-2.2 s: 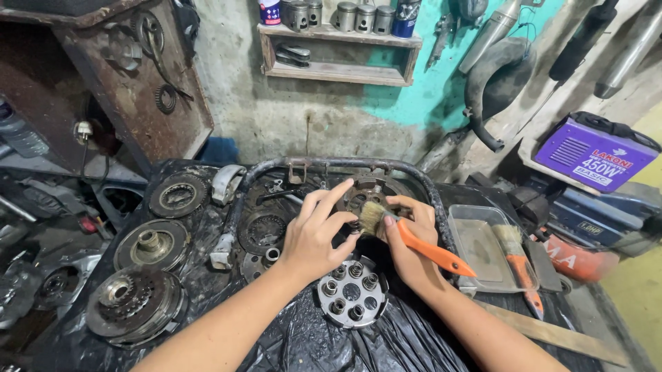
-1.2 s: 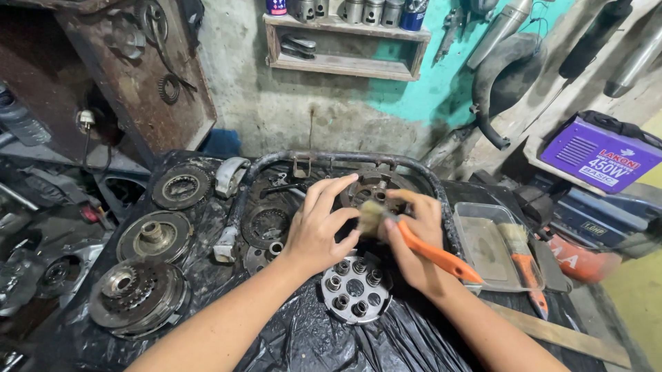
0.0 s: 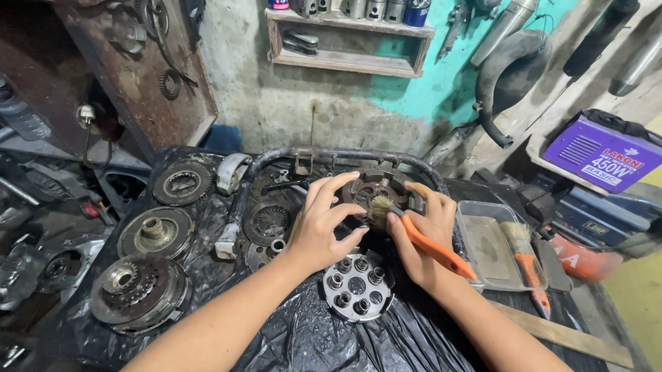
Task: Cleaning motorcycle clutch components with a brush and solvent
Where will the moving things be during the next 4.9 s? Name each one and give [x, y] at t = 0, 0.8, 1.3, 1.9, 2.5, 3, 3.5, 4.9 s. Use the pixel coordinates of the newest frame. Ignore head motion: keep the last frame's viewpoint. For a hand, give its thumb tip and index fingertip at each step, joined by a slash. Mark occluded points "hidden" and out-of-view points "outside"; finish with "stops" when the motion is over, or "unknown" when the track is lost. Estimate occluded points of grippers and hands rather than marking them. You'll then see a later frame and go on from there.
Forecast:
orange-handled paintbrush: [418, 239] [427, 244] [434, 236] [442, 222] [434, 224] [432, 233] stops
right hand: [390, 219]/[403, 236] [397, 224]/[400, 247] [403, 217]/[402, 242] [422, 202]/[395, 181] [413, 202]/[389, 191] [400, 211]/[398, 227] [402, 210]/[410, 233] [404, 216]/[395, 235]

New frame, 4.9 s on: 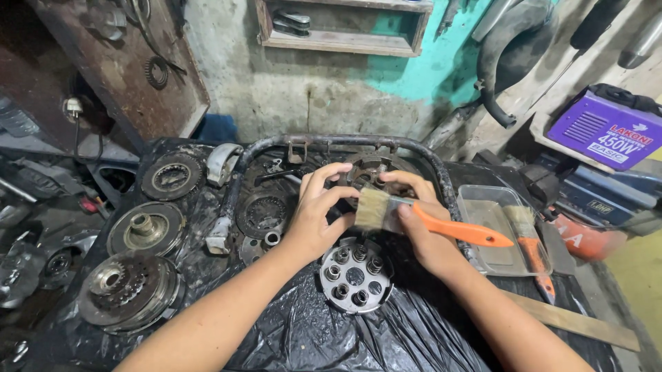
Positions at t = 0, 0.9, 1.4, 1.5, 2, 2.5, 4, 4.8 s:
right hand: [400, 204]/[391, 224] [384, 215]/[393, 237] [387, 219]/[391, 240] [382, 210]/[390, 228] [383, 210]/[394, 224] [383, 211]/[392, 225] [383, 211]/[396, 227] [392, 205]/[406, 223]

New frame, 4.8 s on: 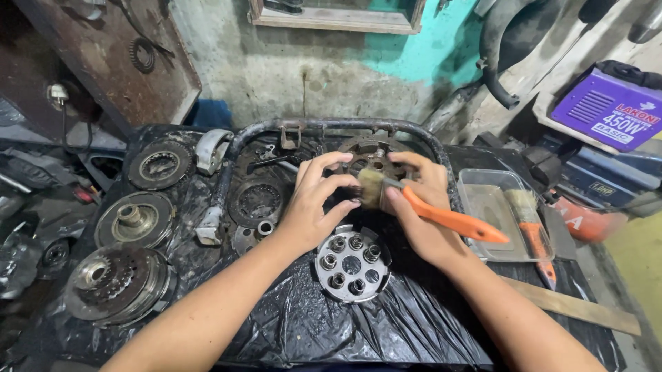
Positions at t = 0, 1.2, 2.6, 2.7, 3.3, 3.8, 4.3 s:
orange-handled paintbrush: [426, 210] [420, 213] [439, 206] stops
small clutch coil spring: [356, 193] [349, 196] [371, 246] hidden hidden hidden hidden
left hand: [358, 202]/[358, 185] [349, 201]/[352, 191] [368, 242]/[369, 247] [362, 251]/[365, 263] [391, 257]/[381, 278] [380, 266]/[369, 283] [383, 267]/[374, 277]
right hand: [389, 190]/[403, 209] [384, 193]/[397, 212] [404, 176]/[421, 198] stops

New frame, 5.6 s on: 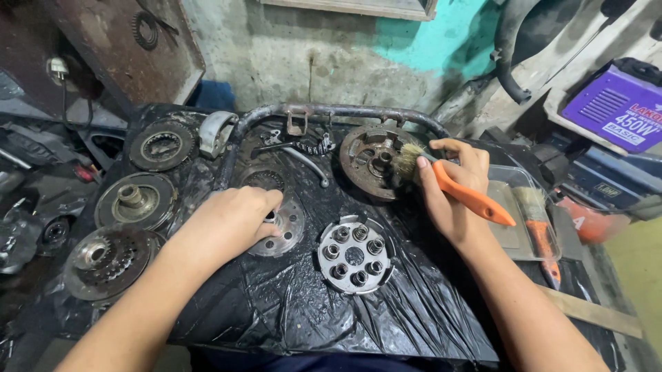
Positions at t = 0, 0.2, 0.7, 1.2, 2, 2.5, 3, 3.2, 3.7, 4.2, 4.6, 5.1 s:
orange-handled paintbrush: [450, 186] [449, 187] [447, 188] [450, 187] [541, 160] [532, 163] [519, 175] [517, 173] [559, 138] [566, 133] [564, 132] [574, 132]
metal clutch ring with inner teeth: [263, 182] [263, 182] [263, 182] [264, 193] [305, 184] [351, 148] [337, 173] [332, 175] [318, 169] [315, 167] stops
left hand: [275, 234]/[271, 212] [283, 244]/[267, 227] [286, 216]/[281, 163] [284, 222]/[274, 161] [311, 182]/[307, 187] [330, 142]/[364, 128] [300, 149]/[360, 149] [299, 152]/[357, 146] [295, 146]/[328, 169] [294, 143]/[328, 164] [301, 144]/[326, 168] [304, 142]/[319, 172]
right hand: [419, 160]/[428, 183] [419, 162]/[426, 187] [418, 162]/[426, 187] [421, 161]/[429, 188] [512, 159]/[523, 182] [502, 160]/[523, 193] [496, 185]/[502, 196] [492, 193]/[502, 196] [535, 145]/[529, 136] [540, 123]/[529, 147] [538, 121]/[527, 148] [546, 125]/[534, 149]

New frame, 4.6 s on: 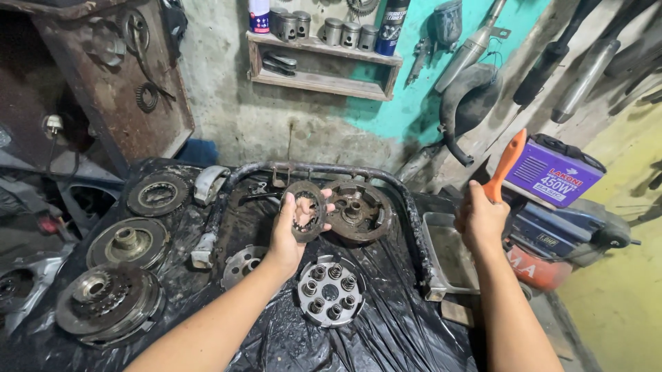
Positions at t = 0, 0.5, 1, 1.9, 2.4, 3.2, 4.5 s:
orange-handled paintbrush: [491, 189] [498, 189] [512, 194] [369, 226] [362, 191] [450, 170] [372, 178]
metal clutch ring with inner teeth: [303, 211] [303, 211] [302, 211] [324, 222] [318, 221] [378, 151] [323, 182]
left hand: [289, 193]/[309, 214] [292, 192]/[303, 216] [291, 192]/[301, 217] [293, 195]/[349, 202] [281, 193]/[340, 198] [357, 97]/[414, 111] [293, 140]/[345, 158]
right hand: [472, 181]/[467, 201] [478, 184]/[472, 202] [496, 181]/[481, 199] [345, 219]/[350, 199] [343, 197]/[337, 180] [404, 163]/[391, 150] [357, 194]/[346, 177]

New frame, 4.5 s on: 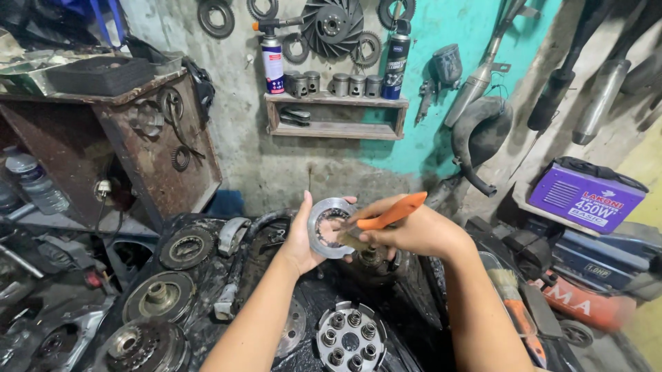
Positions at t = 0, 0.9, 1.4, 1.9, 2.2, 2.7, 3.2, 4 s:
orange-handled paintbrush: [376, 222] [363, 231] [356, 228] [370, 214] [361, 215] [330, 233] [329, 237] [336, 248]
metal clutch ring with inner teeth: [334, 227] [332, 233] [331, 229] [343, 241] [333, 252] [327, 262] [326, 262] [322, 258]
left hand: [303, 191]/[354, 202] [305, 196]/[354, 216] [299, 199]/[350, 206] [305, 218]/[351, 220] [299, 219]/[345, 233] [287, 233]/[333, 238] [282, 231]/[337, 239] [276, 231]/[331, 228]
right hand: [363, 239]/[353, 222] [349, 249]/[343, 235] [348, 243]/[337, 230] [361, 226]/[357, 215] [350, 223]/[343, 213] [318, 249]/[308, 237] [320, 246]/[308, 232] [333, 264]/[316, 253]

